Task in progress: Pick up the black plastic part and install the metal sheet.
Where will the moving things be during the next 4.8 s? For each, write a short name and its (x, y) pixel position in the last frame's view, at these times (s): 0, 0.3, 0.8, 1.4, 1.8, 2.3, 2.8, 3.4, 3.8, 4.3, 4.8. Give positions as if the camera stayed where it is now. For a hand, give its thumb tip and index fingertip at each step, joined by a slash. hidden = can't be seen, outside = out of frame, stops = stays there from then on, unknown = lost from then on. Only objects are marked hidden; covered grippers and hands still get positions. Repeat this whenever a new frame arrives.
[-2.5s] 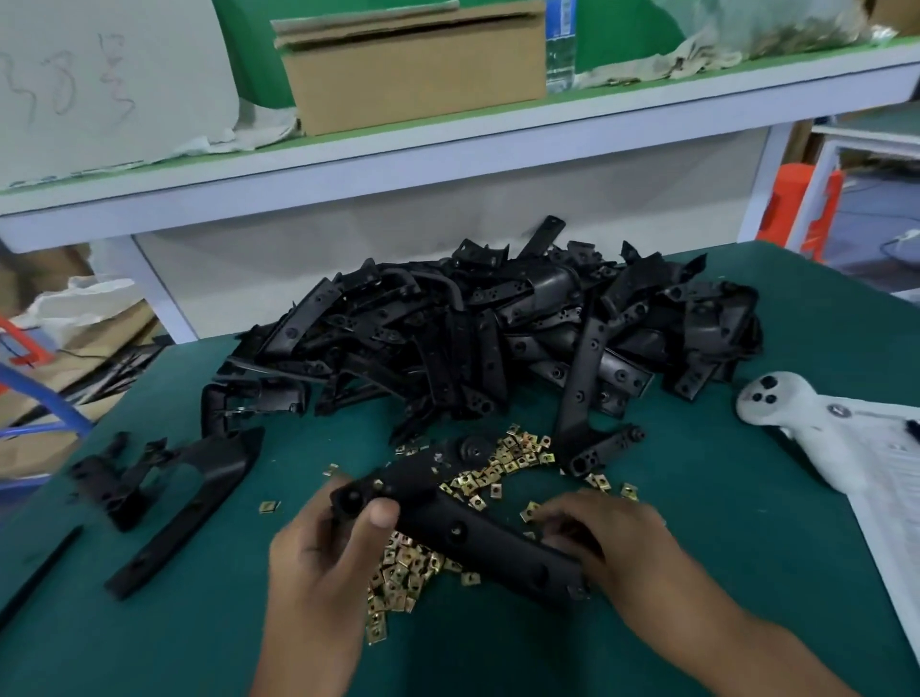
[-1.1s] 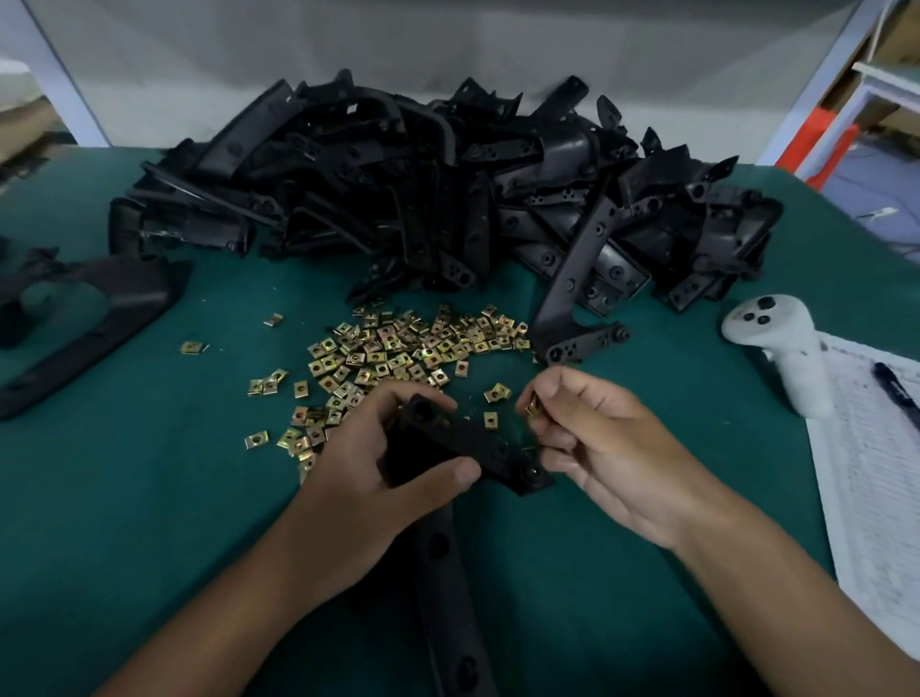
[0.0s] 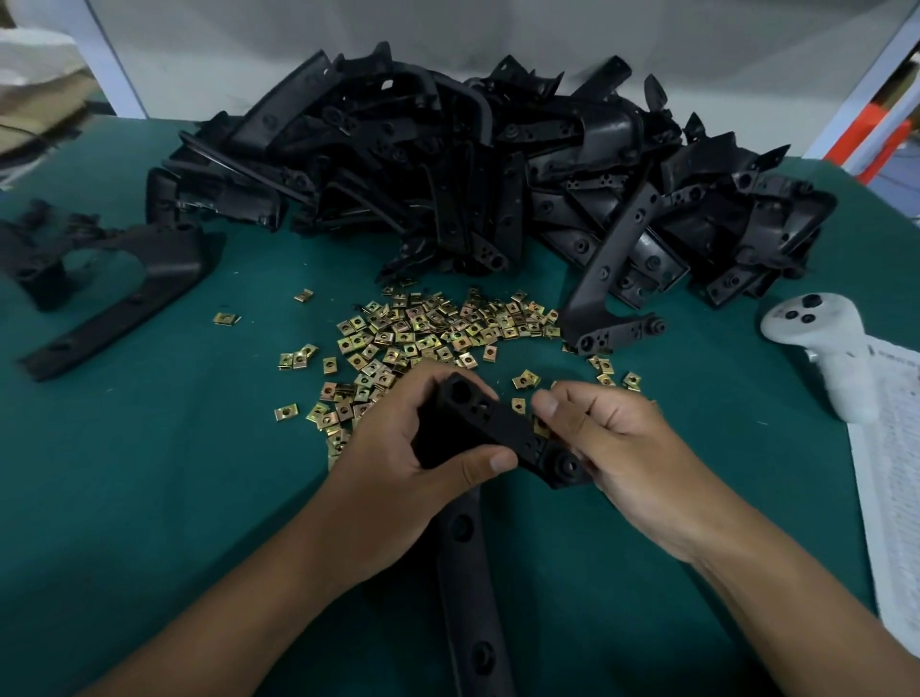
black plastic bracket: (460, 481) (460, 479) (457, 469) (475, 481) (474, 487) (476, 489) (480, 491) (476, 488) (474, 490) (471, 500) (458, 491)
brass metal clip: (542, 427) (538, 420) (528, 430) (545, 452) (548, 456) (551, 461) (563, 484) (559, 487) (557, 487) (557, 519) (547, 507)
brass metal clip: hidden hidden hidden hidden hidden (550, 395) (536, 405) (537, 418) (539, 417) (546, 448) (534, 441)
left hand: (516, 446)/(495, 399) (514, 444)/(487, 397) (510, 440)/(481, 404) (526, 461)/(493, 417) (525, 462)/(499, 417) (526, 465)/(508, 422) (513, 445)/(512, 417) (513, 441)/(514, 408) (513, 441)/(515, 407) (520, 463)/(528, 430) (521, 455)/(519, 421)
right hand: (535, 393)/(539, 451) (539, 393)/(538, 445) (548, 399)/(536, 449) (558, 402)/(529, 349) (562, 399)/(550, 394) (549, 424)/(536, 374) (543, 396)/(526, 411) (541, 399)/(533, 428) (550, 402)/(539, 428) (545, 424)/(539, 454) (533, 413)/(529, 445)

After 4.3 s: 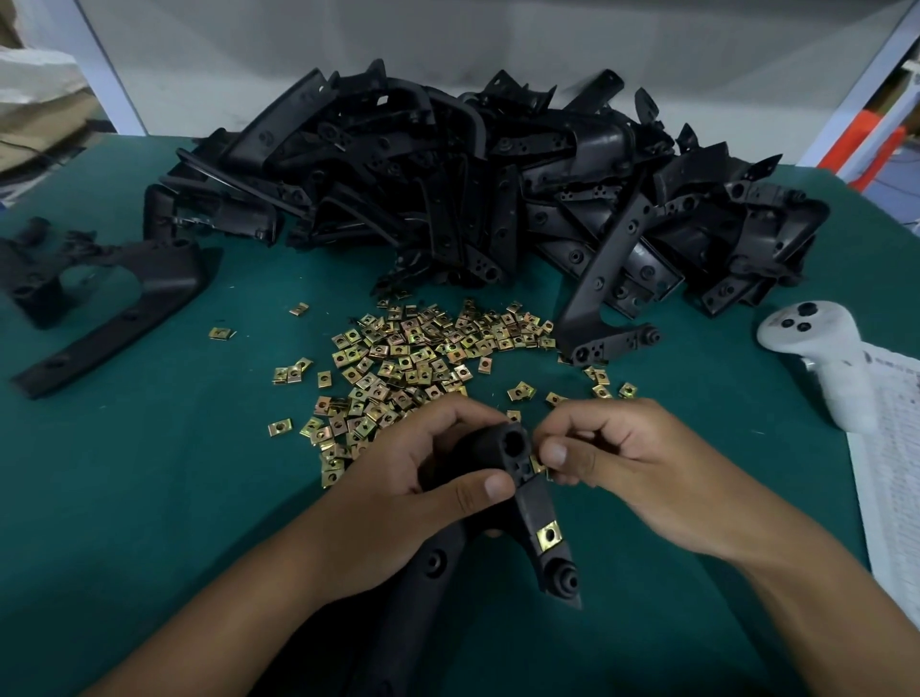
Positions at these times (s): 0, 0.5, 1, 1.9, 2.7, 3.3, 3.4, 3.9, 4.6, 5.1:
black plastic bracket: (463, 517) (450, 508) (459, 504) (457, 473) outside hidden hidden hidden hidden hidden
black plastic bracket: hidden hidden hidden hidden hidden hidden hidden hidden (437, 208) (513, 377)
brass metal clip: (549, 536) (539, 524) (540, 498) (533, 434) outside hidden hidden hidden hidden hidden
brass metal clip: (539, 463) (526, 456) (512, 430) (483, 398) outside hidden hidden hidden hidden hidden
left hand: (511, 479)/(520, 445) (514, 470)/(511, 435) (512, 456)/(496, 415) (479, 419)/(462, 382) outside outside outside (472, 269)/(455, 233) (233, 64)/(262, 75) (430, 397)/(377, 382)
right hand: (537, 438)/(532, 468) (525, 428)/(522, 460) (513, 429)/(485, 444) (492, 460)/(489, 390) outside outside outside (470, 465)/(467, 378) (477, 413)/(479, 404) (567, 363)/(555, 353)

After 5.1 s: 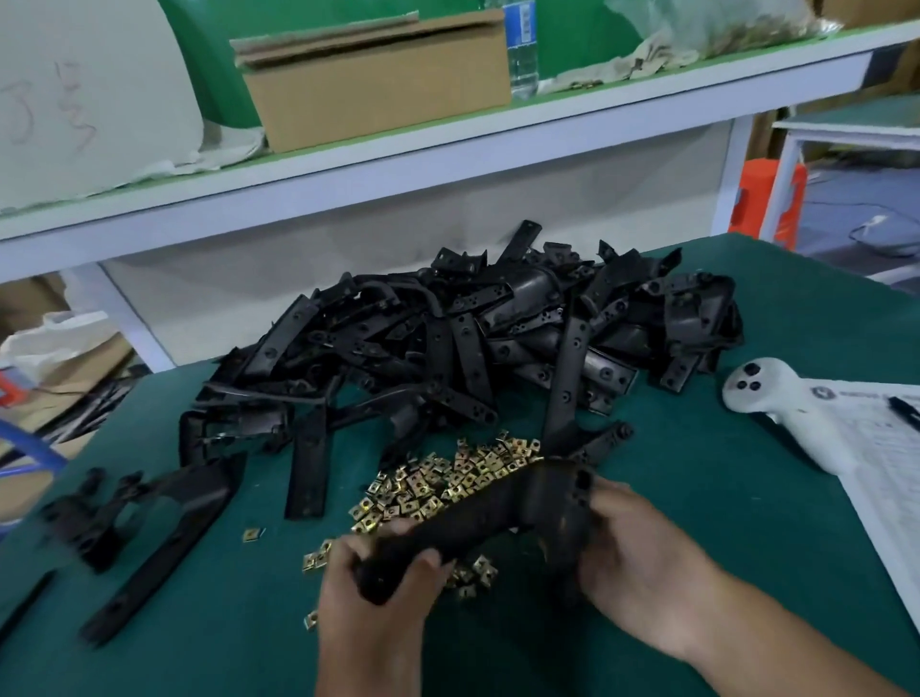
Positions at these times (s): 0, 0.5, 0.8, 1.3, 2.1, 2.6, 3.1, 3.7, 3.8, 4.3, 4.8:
black plastic bracket: (506, 514) (548, 663) (524, 663) (511, 662) (511, 660) (510, 662) (512, 670) (504, 662) (502, 655) (499, 633) (497, 632)
brass metal clip: hidden hidden (572, 465) (542, 499) (525, 532) (512, 557) (515, 571) (509, 582) (505, 582) (483, 563) (485, 563)
left hand: (440, 552)/(390, 552) (552, 626)/(558, 611) (547, 649)/(511, 577) (530, 629)/(504, 564) (536, 607)/(503, 563) (522, 615)/(493, 567) (526, 619)/(499, 570) (522, 610)/(494, 566) (515, 603)/(488, 559) (493, 594)/(474, 553) (495, 594)/(475, 552)
right hand: (549, 488)/(534, 483) (551, 482)/(543, 476) (572, 452)/(534, 461) (544, 496)/(526, 487) (535, 514)/(531, 512) (507, 561)/(498, 550) (513, 572)/(523, 563) (513, 550)/(519, 575) (510, 550)/(515, 578) (555, 564)/(509, 519) (549, 494)/(536, 512)

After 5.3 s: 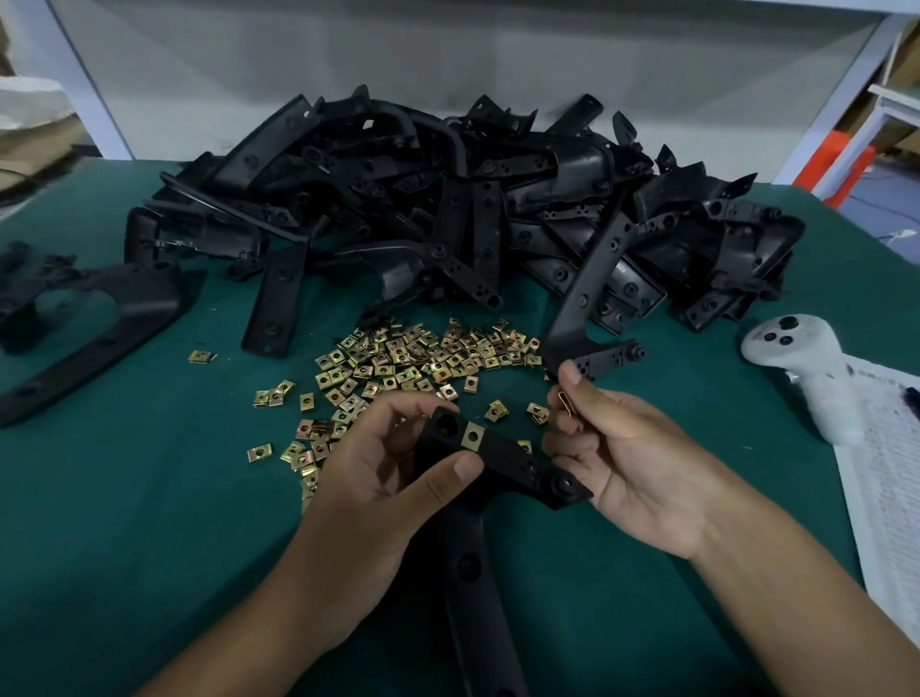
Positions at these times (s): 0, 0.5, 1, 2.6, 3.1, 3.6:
black plastic bracket: (466, 507) (461, 502) (452, 495) hidden hidden hidden
brass metal clip: (473, 435) (450, 428) (442, 423) outside hidden hidden
brass metal clip: (565, 404) (516, 426) (501, 442) hidden hidden hidden
left hand: (477, 468)/(461, 424) (480, 476)/(455, 400) (479, 471)/(450, 415) unknown
right hand: (557, 369)/(553, 408) (523, 431)/(507, 421) (529, 398)/(505, 436) unknown

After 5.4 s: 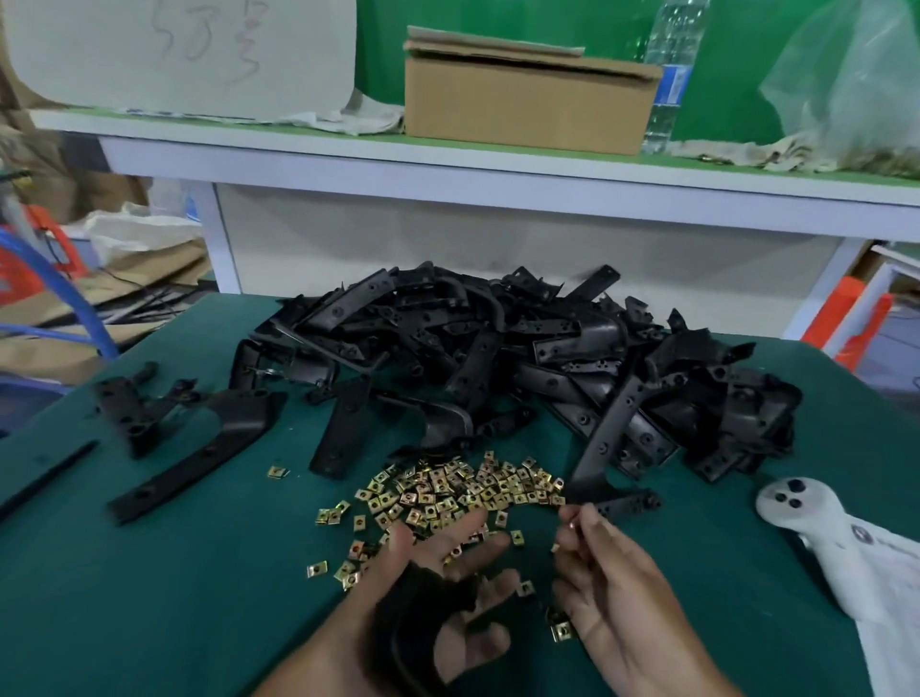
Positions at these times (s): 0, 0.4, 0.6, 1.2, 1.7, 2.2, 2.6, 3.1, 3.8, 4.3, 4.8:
black plastic bracket: hidden (445, 676) (456, 688) (481, 675) (489, 655) (484, 630) (489, 640) (489, 637) (483, 629) (462, 598) (459, 610)
brass metal clip: (574, 523) (583, 518) (587, 522) (570, 514) (569, 515) (550, 543) (532, 569) (531, 572) (518, 576) (477, 531) (483, 537)
right hand: (572, 513)/(545, 514) (581, 514)/(566, 504) (588, 507)/(570, 515) (567, 538)/(548, 499) (571, 523)/(552, 527) (557, 541)/(552, 547) (535, 560)/(546, 566) (537, 560)/(546, 571) (532, 564)/(531, 584) (563, 562)/(542, 508) (550, 554)/(540, 539)

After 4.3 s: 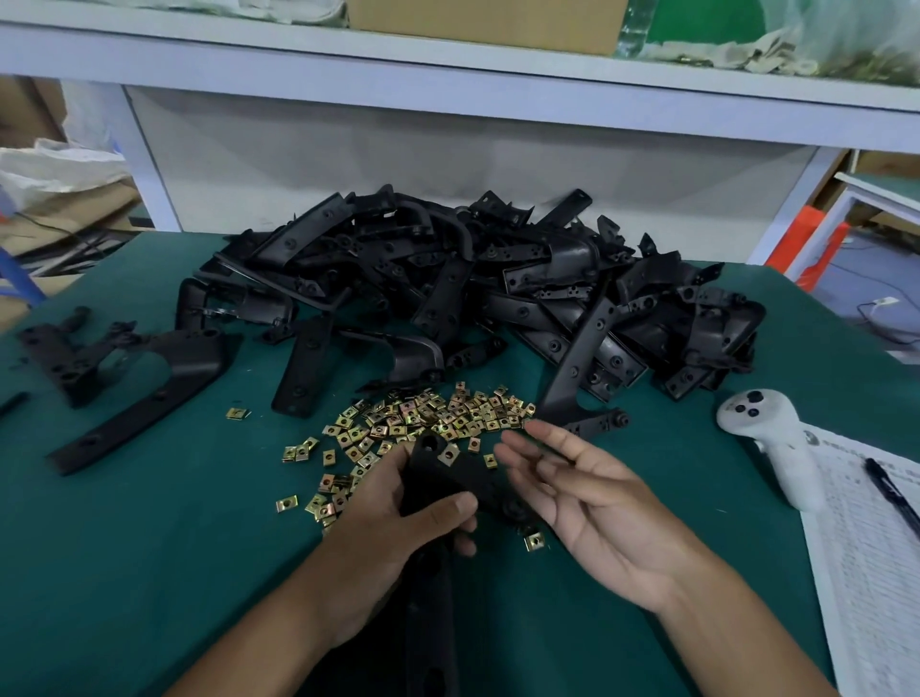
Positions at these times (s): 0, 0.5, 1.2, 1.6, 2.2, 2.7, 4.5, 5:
brass metal clip: hidden (522, 465) (509, 471) (502, 475) (482, 476) (493, 457) hidden hidden
left hand: (472, 499)/(462, 479) (480, 507)/(463, 482) (481, 507)/(461, 483) (483, 506)/(462, 480) (470, 483)/(445, 461) (455, 468)/(443, 428) outside (408, 378)/(383, 345)
right hand: (534, 477)/(514, 429) (522, 471)/(512, 458) (523, 474)/(528, 478) (513, 476)/(495, 461) (501, 486)/(479, 455) (500, 487)/(497, 442) unknown

